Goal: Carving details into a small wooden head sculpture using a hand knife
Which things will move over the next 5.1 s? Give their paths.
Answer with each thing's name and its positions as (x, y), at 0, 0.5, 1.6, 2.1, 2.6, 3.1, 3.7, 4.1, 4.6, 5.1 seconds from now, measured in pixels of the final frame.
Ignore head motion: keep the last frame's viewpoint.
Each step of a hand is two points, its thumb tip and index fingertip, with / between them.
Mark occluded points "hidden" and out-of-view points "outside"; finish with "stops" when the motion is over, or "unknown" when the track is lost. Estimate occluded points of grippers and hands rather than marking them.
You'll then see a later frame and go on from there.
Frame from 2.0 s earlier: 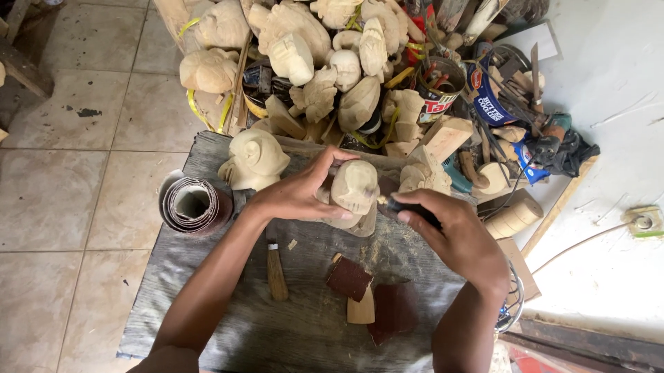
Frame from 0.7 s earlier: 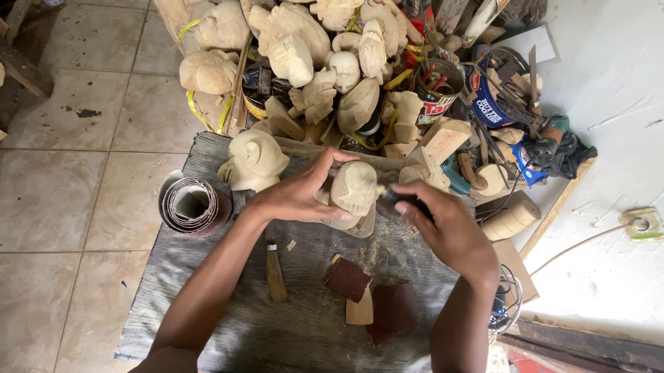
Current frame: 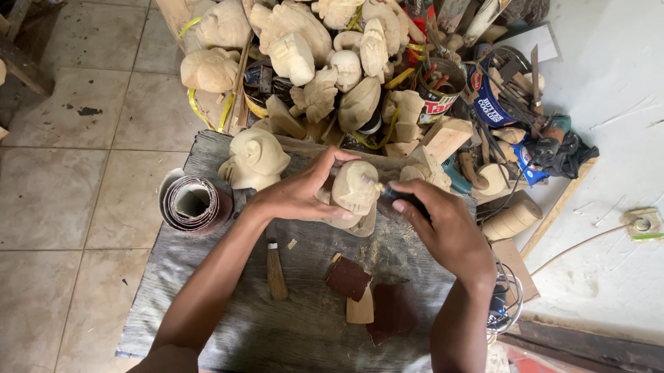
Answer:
right hand: (396, 203)/(384, 189) (396, 208)/(384, 192) (401, 203)/(387, 184) (401, 199)/(392, 179) (400, 205)/(386, 189) (391, 210)/(379, 196) (399, 206)/(389, 188) (396, 210)/(384, 191) (398, 210)/(385, 192) (402, 204)/(391, 185)

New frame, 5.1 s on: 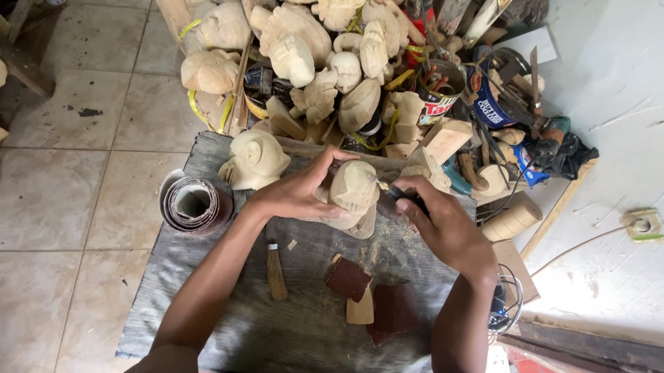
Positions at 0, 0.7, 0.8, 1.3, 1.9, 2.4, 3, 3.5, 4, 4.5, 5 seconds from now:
right hand: (402, 205)/(392, 186) (402, 213)/(392, 196) (401, 216)/(391, 199) (405, 212)/(394, 200) (404, 214)/(392, 200) (401, 217)/(387, 203) (408, 210)/(400, 195) (407, 213)/(396, 204) (407, 212)/(395, 194) (406, 210)/(393, 186) (405, 211)/(391, 189)

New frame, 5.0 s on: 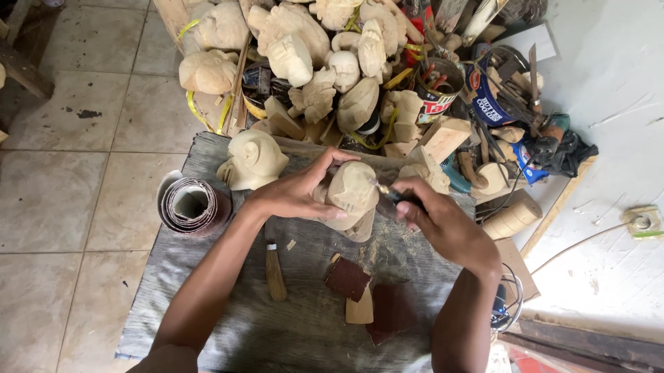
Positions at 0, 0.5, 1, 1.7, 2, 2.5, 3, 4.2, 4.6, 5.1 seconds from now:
black rotary carving tool: (410, 201) (412, 203) (412, 204) (411, 207) (411, 204) (410, 209) (407, 217) (407, 209) stops
right hand: (403, 210)/(389, 188) (404, 212)/(390, 186) (404, 214)/(391, 189) (403, 218)/(388, 194) (403, 214)/(389, 187) (402, 219)/(389, 197) (396, 227)/(380, 203) (394, 218)/(382, 196) stops

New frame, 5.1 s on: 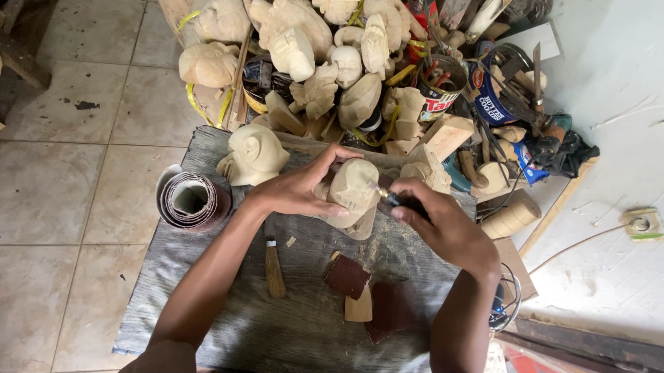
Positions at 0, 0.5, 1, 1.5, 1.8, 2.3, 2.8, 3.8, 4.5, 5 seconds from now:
pale wooden head sculpture: (354, 191) (353, 191) (353, 191) (355, 191) (355, 191) (354, 190) (354, 192) (354, 179) (355, 167) (356, 170)
black rotary carving tool: (409, 204) (407, 211) (405, 210) (410, 206) (415, 202) (413, 202) (411, 203) (409, 200) (387, 196) (405, 188)
left hand: (346, 219)/(357, 161) (346, 218)/(357, 161) (347, 221)/(357, 161) (347, 217)/(359, 160) (346, 218)/(359, 161) (347, 218)/(358, 160) (346, 219)/(358, 160) (356, 206)/(351, 144) (365, 191)/(342, 138) (364, 197)/(346, 138)
right hand: (397, 215)/(385, 190) (395, 221)/(380, 195) (395, 218)/(382, 192) (396, 213)/(385, 189) (405, 210)/(396, 188) (400, 213)/(395, 193) (398, 211)/(386, 193) (406, 210)/(397, 195) (382, 209)/(375, 201) (393, 196)/(387, 178)

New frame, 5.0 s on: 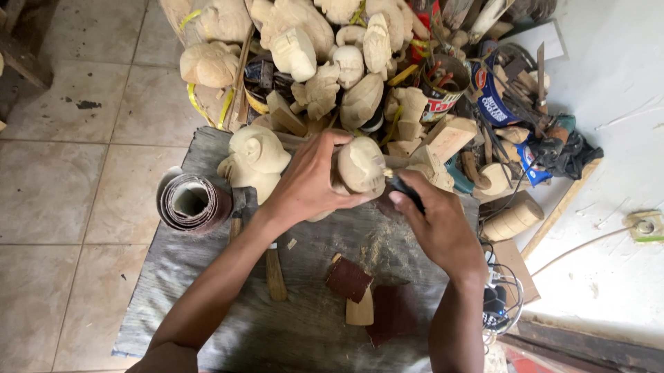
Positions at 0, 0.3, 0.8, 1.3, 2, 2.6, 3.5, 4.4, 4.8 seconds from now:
black rotary carving tool: (408, 192) (418, 187) (411, 193) (400, 204) (403, 201) (402, 207) (403, 201) (408, 198) (412, 196)
left hand: (366, 200)/(347, 140) (358, 206)/(348, 139) (363, 196)/(345, 132) (363, 203)/(356, 134) stops
right hand: (395, 200)/(389, 181) (415, 204)/(413, 174) (408, 207)/(400, 178) (396, 217)/(392, 191) (401, 216)/(395, 188) (399, 220)/(392, 193) (403, 217)/(389, 185) (404, 217)/(393, 186) (410, 212)/(400, 182)

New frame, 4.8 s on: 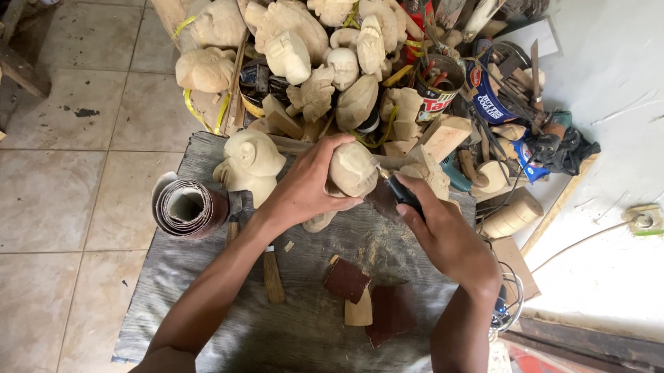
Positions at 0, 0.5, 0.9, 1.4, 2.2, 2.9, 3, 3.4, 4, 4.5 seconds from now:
pale wooden head sculpture: (351, 175) (350, 175) (350, 175) (348, 177) (351, 181) (351, 179) (351, 179) (352, 184) (343, 180) (341, 184)
left hand: (358, 203)/(352, 137) (359, 201)/(352, 134) (359, 203)/(353, 136) (349, 208)/(355, 139) (341, 214)/(357, 146) (351, 212)/(358, 144) (350, 207)/(359, 141) (346, 217)/(350, 147) (343, 205)/(345, 137) (342, 211)/(348, 144)
right hand: (403, 211)/(393, 182) (399, 218)/(385, 185) (403, 211)/(393, 180) (400, 218)/(385, 187) (404, 211)/(391, 181) (416, 207)/(403, 175) (419, 209)/(408, 178) (416, 209)/(405, 183) (402, 222)/(386, 195) (394, 214)/(377, 187)

